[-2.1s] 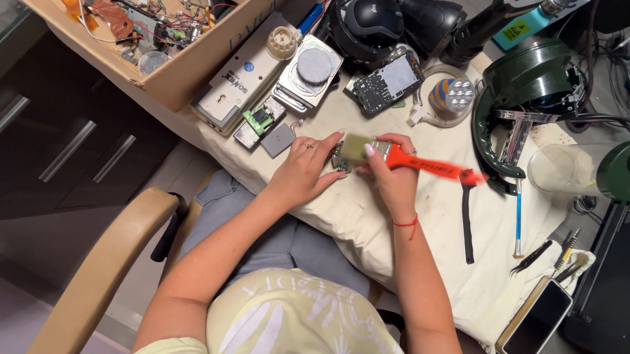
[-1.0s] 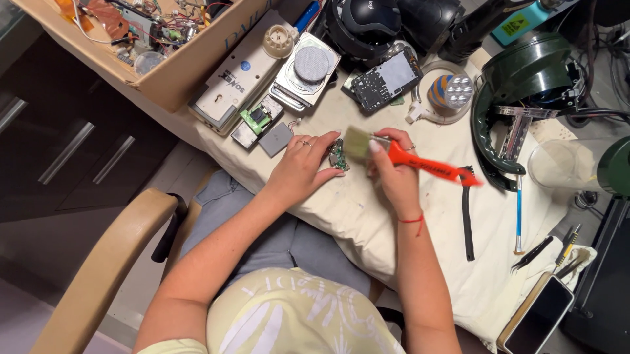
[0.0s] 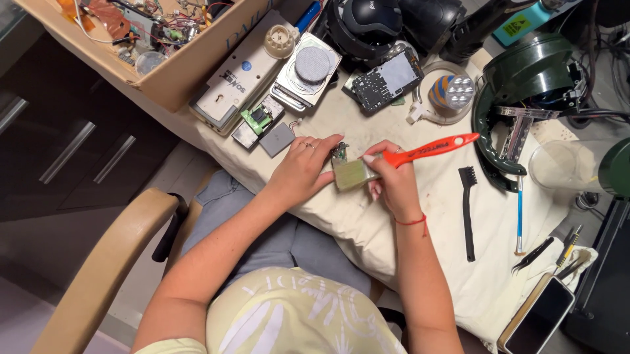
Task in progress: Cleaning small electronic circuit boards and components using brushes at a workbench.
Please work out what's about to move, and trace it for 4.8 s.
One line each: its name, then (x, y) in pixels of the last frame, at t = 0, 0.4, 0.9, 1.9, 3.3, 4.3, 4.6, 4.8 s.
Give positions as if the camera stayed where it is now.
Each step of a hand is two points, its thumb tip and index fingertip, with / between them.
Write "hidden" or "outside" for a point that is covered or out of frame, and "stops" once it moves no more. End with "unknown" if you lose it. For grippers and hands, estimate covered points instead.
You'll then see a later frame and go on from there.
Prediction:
orange-handled paintbrush: (404, 157) (409, 157) (394, 157) (405, 165) (405, 163) (414, 172) (411, 173) (406, 173)
left hand: (340, 174)/(341, 137) (343, 178)/(342, 141) (335, 172)/(342, 141) (345, 180)/(340, 144) (345, 183)/(344, 149) (331, 182)/(342, 137) stops
right hand: (367, 157)/(366, 155) (374, 145)/(373, 143) (360, 157)/(358, 156) (368, 146)/(369, 140) (364, 160)/(361, 155) (380, 150)/(380, 143) (374, 156)/(372, 151) (367, 166)/(364, 162)

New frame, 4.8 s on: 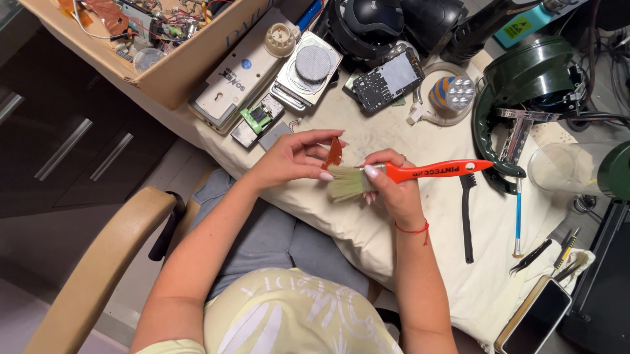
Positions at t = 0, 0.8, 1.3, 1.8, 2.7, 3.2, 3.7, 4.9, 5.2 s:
orange-handled paintbrush: (406, 174) (417, 171) (416, 171) (405, 170) (393, 165) (390, 168) (390, 166) (396, 167) (401, 166)
small green circuit board: (334, 153) (336, 169) (332, 157) (328, 148) (324, 162) (324, 155) (324, 148) stops
left hand: (329, 181)/(341, 133) (327, 191)/(341, 149) (327, 182)/(339, 135) (331, 175)/(335, 125) (335, 174)/(338, 138) (332, 171)/(337, 135) (327, 167)/(332, 130) (325, 165)/(325, 123) (330, 167)/(328, 124)
right hand: (367, 166)/(363, 162) (380, 154)/(378, 151) (375, 155)/(373, 151) (366, 170)/(363, 166) (354, 162)/(375, 144) (350, 164)/(373, 149) (353, 159)/(373, 150) (353, 163)/(369, 146) (357, 159)/(378, 141)

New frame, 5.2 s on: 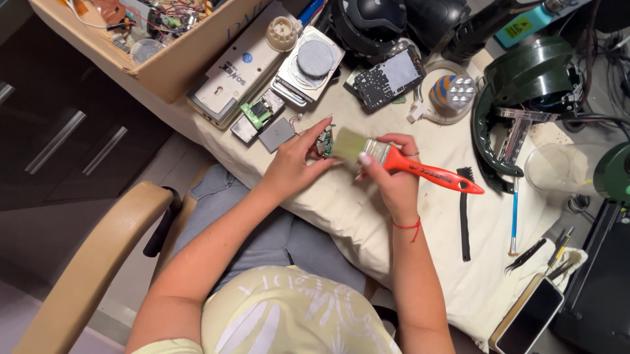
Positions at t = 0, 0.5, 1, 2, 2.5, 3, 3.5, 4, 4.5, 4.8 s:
orange-handled paintbrush: (404, 163) (410, 159) (412, 156) (396, 165) (393, 165) (392, 171) (396, 169) (416, 161) (405, 162) (411, 175)
small green circuit board: (325, 142) (326, 142) (329, 145) (321, 158) (330, 151) (327, 153) (324, 155) (332, 152) (335, 163) (333, 166)
left hand: (332, 163)/(331, 120) (335, 162)/(331, 121) (332, 162)/(333, 122) (336, 172)/(341, 132) (330, 170)/(338, 132) (335, 174)/(338, 132) (336, 172)/(341, 132) (338, 172)/(342, 130) (336, 181)/(345, 143) (341, 184)/(345, 145)
right hand: (360, 155)/(380, 138) (372, 148)/(386, 138) (388, 147)/(391, 138) (351, 160)/(365, 145) (354, 169)/(362, 156) (345, 165)/(360, 153) (355, 161)/(374, 148) (385, 146)/(395, 139) (366, 155)/(376, 156) (370, 154)/(390, 152)

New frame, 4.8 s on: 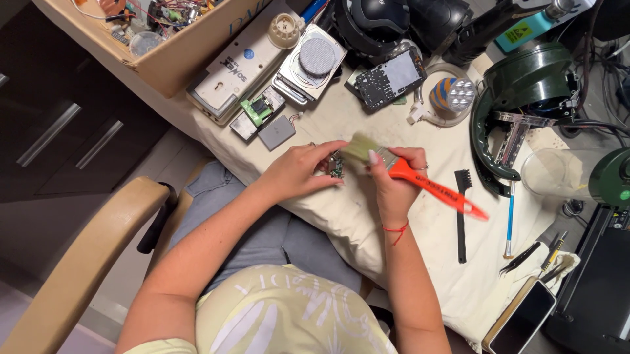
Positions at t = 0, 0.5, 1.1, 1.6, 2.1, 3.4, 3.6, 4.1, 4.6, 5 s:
orange-handled paintbrush: (411, 176) (411, 171) (424, 160) (418, 158) (411, 149) (411, 149) (419, 153) (412, 156) (434, 155) (418, 152)
small green circuit board: (334, 165) (334, 154) (260, 100) (240, 85) (240, 79) stops
brown copper circuit board: (111, 5) (111, 5) (111, 5) (111, 5) (111, 5) outside (336, 83) (352, 141) (340, 151) (337, 156)
left hand: (341, 183)/(346, 144) (333, 171)/(342, 135) (276, 110)/(244, 75) (247, 79)/(223, 58) outside outside (322, 106)/(322, 83) (338, 161)/(339, 150) (331, 164)/(332, 153) (329, 187)/(331, 167)
right hand: (371, 154)/(391, 153) (380, 164)/(382, 161) (408, 145)/(402, 148) (397, 146)/(394, 146) (384, 140)/(386, 144) (385, 139)/(387, 142) (395, 142)/(393, 140) (376, 155)/(382, 143) (403, 137)/(412, 133) (381, 146)/(393, 134)

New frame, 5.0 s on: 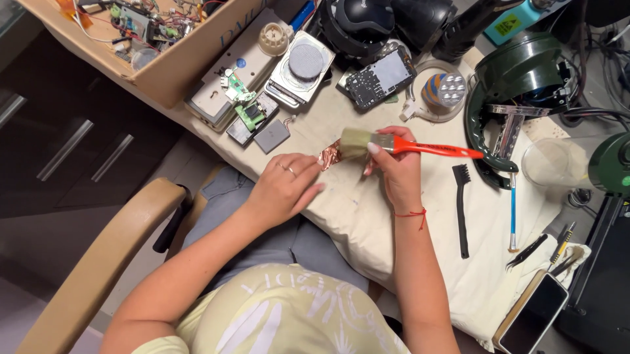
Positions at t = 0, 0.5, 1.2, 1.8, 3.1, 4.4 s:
orange-handled paintbrush: (408, 147) (379, 148) (381, 154) (436, 158) (418, 153) (405, 152)
brown copper circuit board: (331, 155) (325, 157) (330, 153) (334, 157) (323, 140) (331, 165)
left hand: (322, 184)/(323, 166) (319, 191)/(319, 168) (317, 189)/(315, 171) (328, 171)/(322, 158) (335, 188)/(325, 147) (326, 201)/(324, 180)
right hand: (370, 143)/(383, 131) (341, 152)/(359, 141) (339, 162)/(353, 150) (402, 132)/(419, 138) (377, 134)/(395, 134) (368, 144)/(385, 129)

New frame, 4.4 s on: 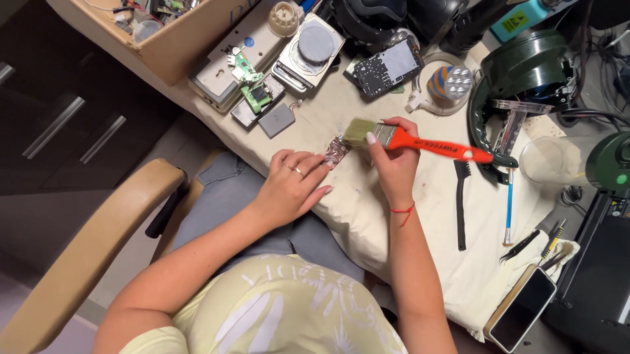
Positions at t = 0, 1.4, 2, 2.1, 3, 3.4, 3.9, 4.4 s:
orange-handled paintbrush: (411, 142) (370, 164) (441, 159) (425, 175) (413, 179) stops
brown copper circuit board: (337, 151) (332, 147) (331, 152) (330, 151) (322, 146) stops
small black bristle brush: (460, 206) (460, 206) (460, 206) (460, 206) (358, 179) (321, 166) (316, 144) (313, 146)
left hand: (330, 188)/(330, 166) (321, 192)/(323, 178) (318, 201)/(326, 173) (320, 201)/(325, 171) (315, 200)/(320, 168) (314, 195)/(320, 154) stops
right hand: (375, 132)/(393, 117) (333, 168)/(336, 152) (426, 159)/(420, 164) (408, 179)/(407, 188) (372, 193)/(377, 166) (345, 198)/(340, 165) (340, 174)/(334, 143) (339, 179)/(331, 150)

